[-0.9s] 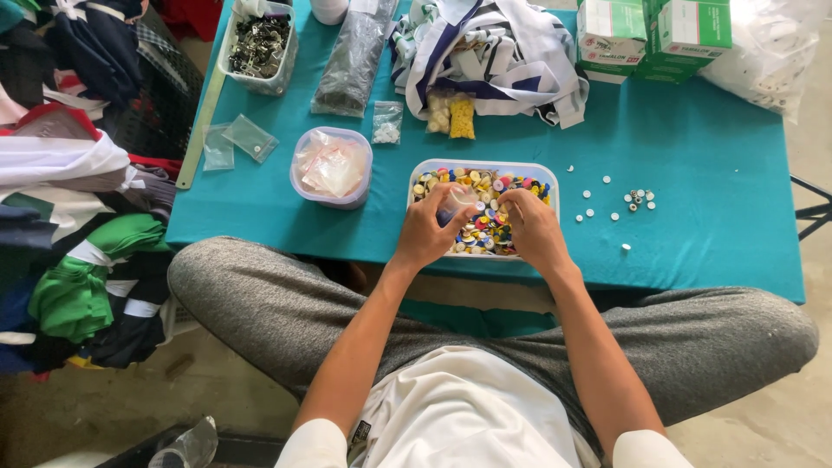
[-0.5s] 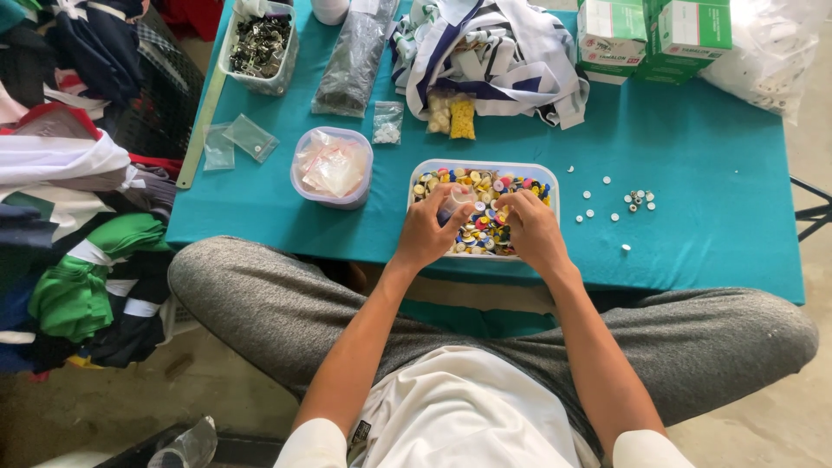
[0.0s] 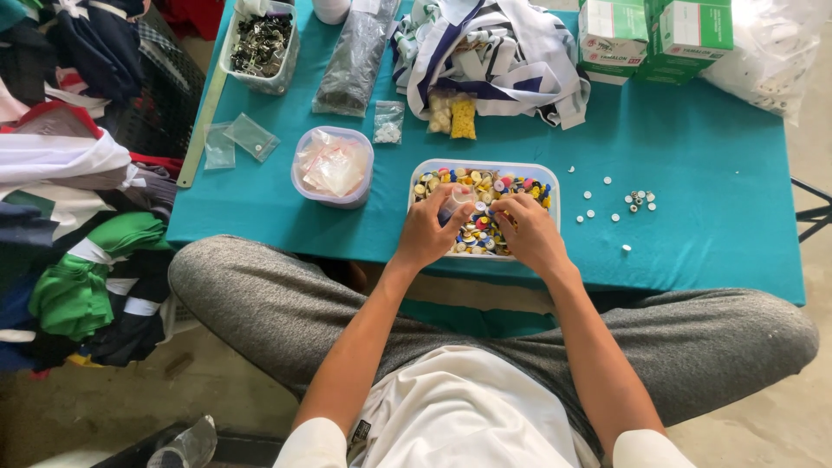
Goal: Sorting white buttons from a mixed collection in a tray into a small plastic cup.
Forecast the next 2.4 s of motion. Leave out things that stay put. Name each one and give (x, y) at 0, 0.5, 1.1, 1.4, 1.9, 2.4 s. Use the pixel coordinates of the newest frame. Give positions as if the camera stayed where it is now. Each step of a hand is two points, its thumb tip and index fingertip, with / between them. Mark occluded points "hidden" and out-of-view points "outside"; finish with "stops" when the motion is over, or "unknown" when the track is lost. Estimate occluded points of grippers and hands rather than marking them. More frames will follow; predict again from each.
right hand: (499, 218)/(491, 207) (501, 217)/(490, 209) (502, 217)/(490, 210) (501, 217)/(491, 210) (515, 202)/(507, 193) (495, 220)/(492, 205)

